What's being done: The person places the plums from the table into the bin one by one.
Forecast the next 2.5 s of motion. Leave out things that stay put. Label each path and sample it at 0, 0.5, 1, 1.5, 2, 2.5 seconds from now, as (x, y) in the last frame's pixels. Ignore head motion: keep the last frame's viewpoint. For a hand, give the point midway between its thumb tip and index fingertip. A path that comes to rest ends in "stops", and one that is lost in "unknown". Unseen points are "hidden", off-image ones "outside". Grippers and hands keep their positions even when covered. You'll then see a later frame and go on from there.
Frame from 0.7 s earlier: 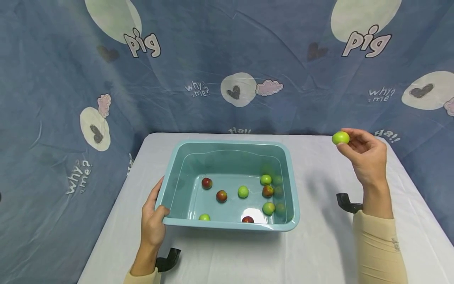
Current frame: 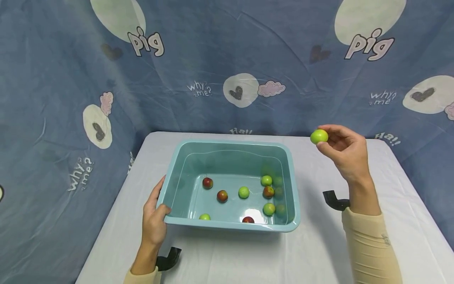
green plum: (319, 136) (297, 141) (282, 147) (278, 156) (240, 181) (240, 181)
teal plastic bin: (231, 185) (230, 186) (231, 185) (237, 186) (243, 186) (255, 186)
left hand: (161, 191) (161, 191) (162, 191) (167, 191) (173, 190) (184, 188)
right hand: (311, 137) (292, 143) (277, 147) (270, 157) (291, 151) (313, 151)

